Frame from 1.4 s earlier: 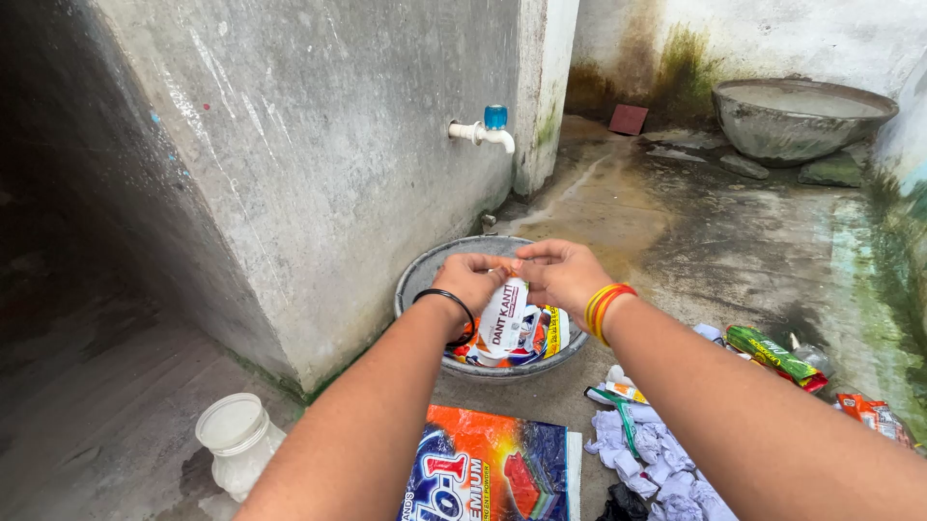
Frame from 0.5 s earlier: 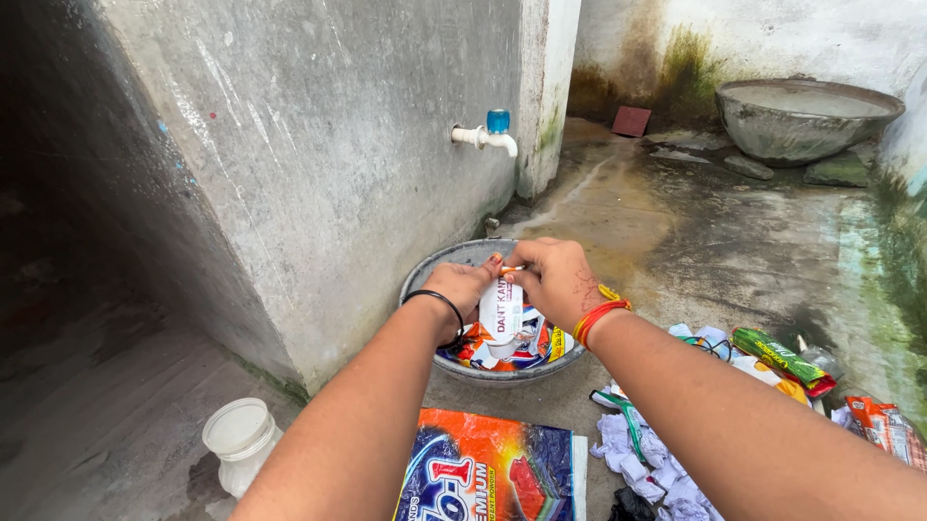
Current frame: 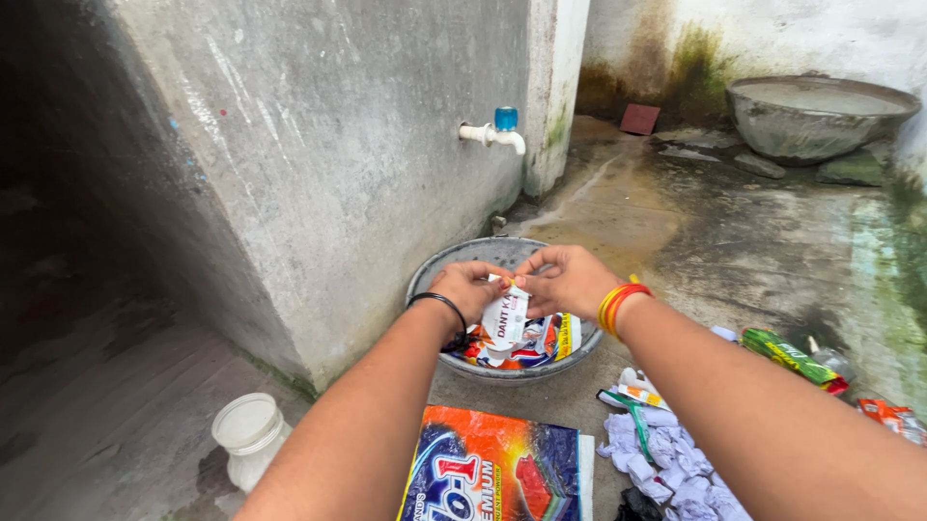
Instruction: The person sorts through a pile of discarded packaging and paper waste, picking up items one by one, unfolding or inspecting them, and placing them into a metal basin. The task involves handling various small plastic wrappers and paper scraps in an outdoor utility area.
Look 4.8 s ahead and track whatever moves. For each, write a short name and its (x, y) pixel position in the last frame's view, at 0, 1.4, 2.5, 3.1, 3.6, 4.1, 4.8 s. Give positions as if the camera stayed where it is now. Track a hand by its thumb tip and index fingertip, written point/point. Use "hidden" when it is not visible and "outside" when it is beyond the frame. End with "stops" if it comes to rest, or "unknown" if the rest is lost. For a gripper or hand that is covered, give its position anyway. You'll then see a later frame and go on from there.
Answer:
flattened white Dant Kanti toothpaste tube: (505, 316) (484, 312) (492, 295) (501, 283) (499, 269) (481, 336) (547, 331)
left hand: (510, 283)/(513, 280) (498, 287)/(489, 284) (490, 276)/(493, 285) (503, 261)/(485, 282) (513, 268)/(491, 271) (495, 331)/(464, 356) (549, 301)/(533, 339)
right hand: (519, 282)/(520, 280) (498, 304)/(504, 289) (504, 289)/(504, 282) (506, 281)/(505, 273) (503, 276)/(510, 271) (611, 414)/(611, 393) (561, 332)/(557, 305)

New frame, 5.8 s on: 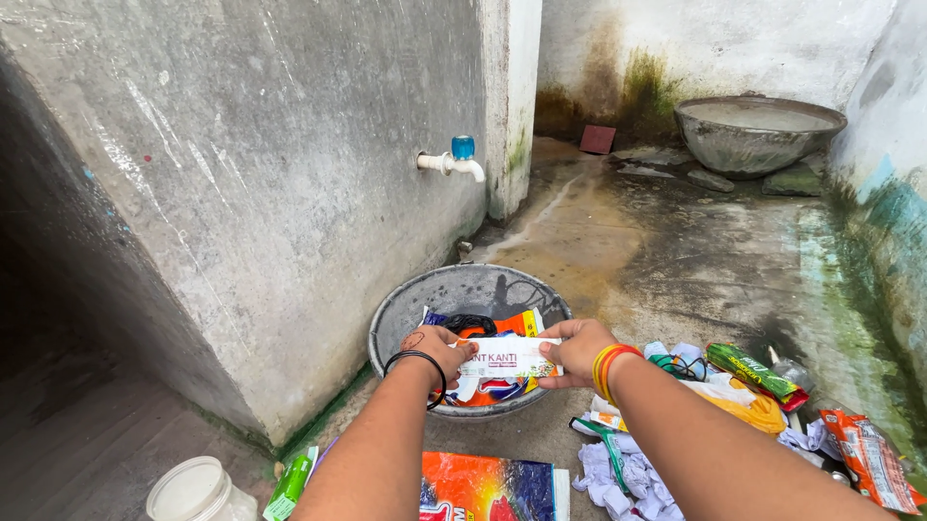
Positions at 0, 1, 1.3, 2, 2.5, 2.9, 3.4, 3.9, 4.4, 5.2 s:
flattened white Dant Kanti toothpaste tube: (508, 357) (455, 386) (440, 394) stops
white and orange toothpaste tube with cap: (607, 421) (607, 421) (607, 421) (607, 421) (607, 421) (619, 392) (423, 327) (401, 342) (438, 369) (415, 374)
left hand: (481, 347)/(464, 351) (458, 352)/(431, 368) (524, 366)/(486, 367) (534, 410)/(521, 419) (510, 426)/(502, 432) (499, 394)/(492, 397) (416, 304)/(415, 334) (352, 315)/(399, 333) (420, 312)/(419, 347) (385, 299)/(397, 325)
right hand: (539, 346)/(534, 344) (623, 372)/(619, 372) (647, 415)/(647, 399) (651, 474)/(632, 449) (647, 472)/(638, 446) (634, 422)/(634, 409) (466, 346)/(450, 323) (447, 339)/(429, 321) (448, 373)/(448, 362) (409, 362)/(411, 338)

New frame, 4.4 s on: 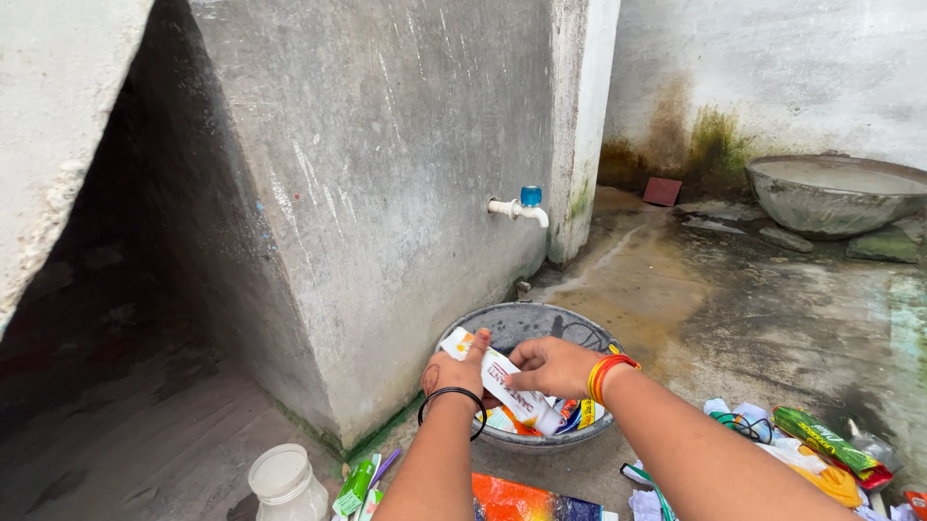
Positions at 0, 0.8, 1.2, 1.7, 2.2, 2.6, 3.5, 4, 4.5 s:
white and orange toothpaste tube with cap: (500, 379) (479, 383) (500, 360) (481, 388) (502, 384) (514, 388) (499, 416) (520, 419) (505, 425)
left hand: (487, 329)/(482, 362) (456, 317)/(462, 342) (474, 316)/(456, 360) (479, 362)/(475, 352) (505, 385)/(495, 382) (478, 359)/(476, 357) (502, 370)/(497, 370) (509, 354)/(517, 373) (501, 368)/(493, 377)
right hand: (508, 384)/(507, 376) (477, 370)/(478, 350) (499, 362)/(500, 343) (504, 346)/(504, 330) (519, 383)/(517, 357) (535, 408)/(547, 393) (510, 371)/(509, 363) (518, 359)/(515, 360) (521, 381)/(502, 371)

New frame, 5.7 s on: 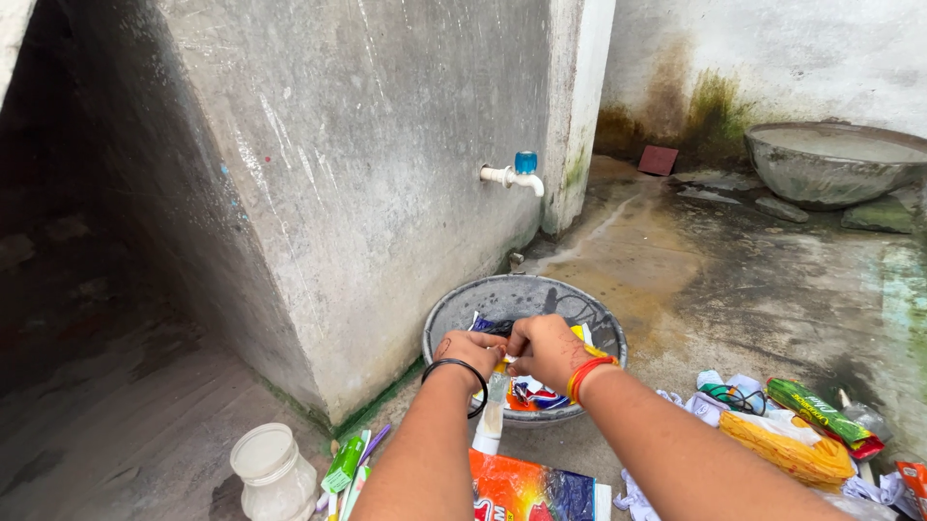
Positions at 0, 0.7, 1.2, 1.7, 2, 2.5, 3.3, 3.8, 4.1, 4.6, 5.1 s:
white and orange toothpaste tube with cap: (494, 401) (506, 357) (498, 355) (500, 371) (494, 381) (493, 353) (484, 352) (492, 361) (501, 367) (494, 374) (486, 358)
left hand: (505, 349)/(504, 347) (514, 334)/(494, 356) (485, 330)/(487, 349) (499, 324)/(476, 354) (490, 339)/(474, 365) (488, 331)/(487, 351) (484, 315)/(484, 360) (479, 337)/(485, 359) (496, 340)/(492, 366) (497, 324)/(488, 366) (479, 327)/(488, 340)
right hand: (512, 373)/(515, 355) (521, 349)/(525, 342) (503, 345)/(518, 342) (501, 344)/(508, 340) (500, 355)/(501, 348) (499, 347)/(499, 339) (492, 343)/(495, 332) (496, 352)/(488, 351) (508, 363)/(504, 364) (500, 366)/(507, 357) (492, 344)/(484, 343)

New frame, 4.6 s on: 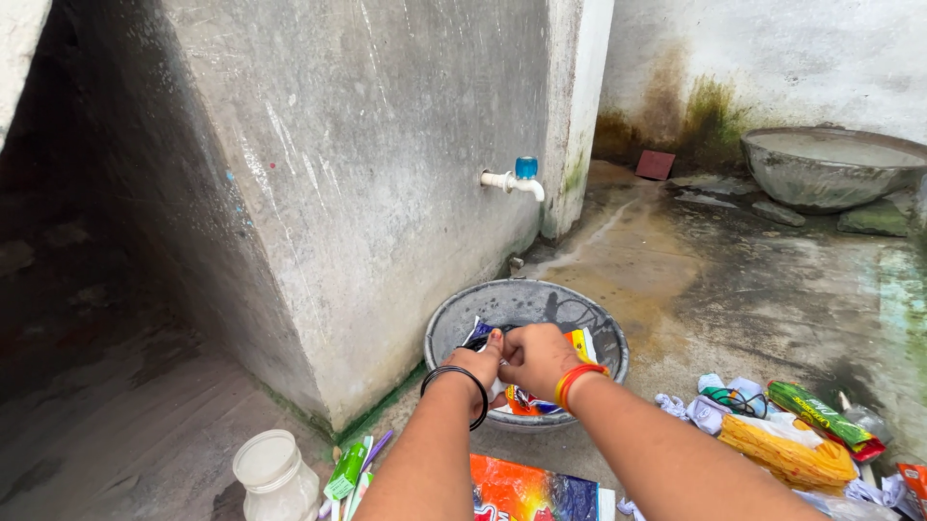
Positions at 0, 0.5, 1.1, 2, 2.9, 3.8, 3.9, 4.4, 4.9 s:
white and orange toothpaste tube with cap: (495, 379) (487, 364) (494, 357) (496, 344) (502, 363) (519, 367) (520, 366) (518, 353) (618, 470)
left hand: (498, 329)/(489, 372) (480, 333)/(489, 345) (489, 336)/(477, 348) (499, 342)/(486, 347) (490, 312)/(495, 351) (511, 371)/(504, 356) (501, 373)/(494, 356) (480, 347)/(492, 344) (452, 428)/(420, 415)
right hand: (501, 371)/(508, 362) (493, 349)/(485, 348) (497, 360)/(484, 347) (494, 354)/(493, 354) (489, 340)/(488, 337) (524, 366)/(524, 341) (534, 366)/(531, 338) (543, 346)/(535, 339) (609, 446)/(598, 428)

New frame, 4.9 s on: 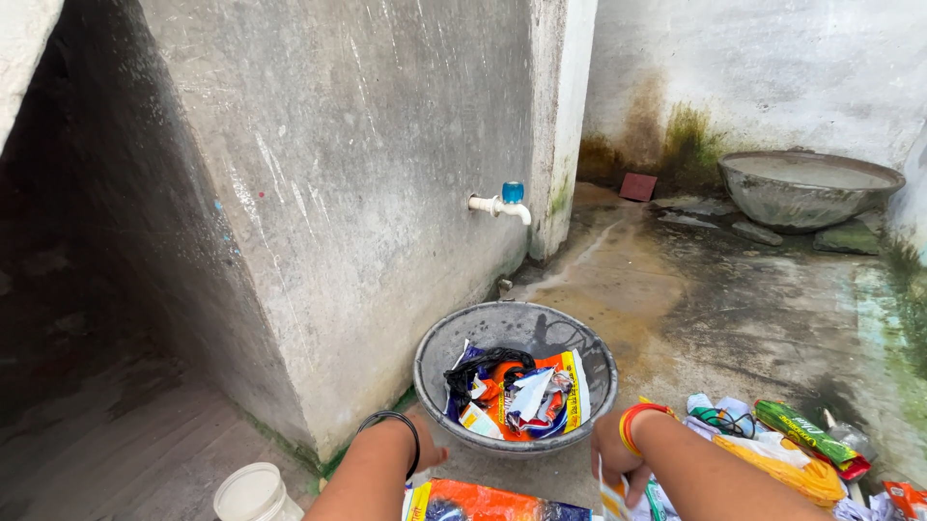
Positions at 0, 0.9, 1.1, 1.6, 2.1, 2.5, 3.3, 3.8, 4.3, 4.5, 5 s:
white and orange toothpaste tube with cap: (614, 499) (521, 425) (504, 411) (504, 411) (504, 411) (504, 411) hidden hidden hidden hidden hidden
crumpled white paper scrap: hidden hidden hidden hidden hidden hidden (511, 393) (488, 377) (489, 373) (485, 368) (489, 382)
left hand: (446, 459)/(412, 446) (535, 437)/(511, 421) (586, 439)/(555, 418) (631, 478)/(599, 447) (610, 481)/(575, 454) (599, 483)/(566, 463) (506, 403)/(500, 389) (478, 377)/(479, 373) (471, 365)/(467, 364) (498, 377)/(468, 371) (461, 373)/(469, 355)
right hand: (605, 474)/(593, 455) (664, 466)/(656, 455) (719, 475)/(696, 464) (727, 485)/(695, 476) outside outside (500, 398)/(516, 370) (495, 373)/(495, 368) (506, 361)/(500, 362) (500, 367)/(496, 369) (523, 360)/(522, 372)

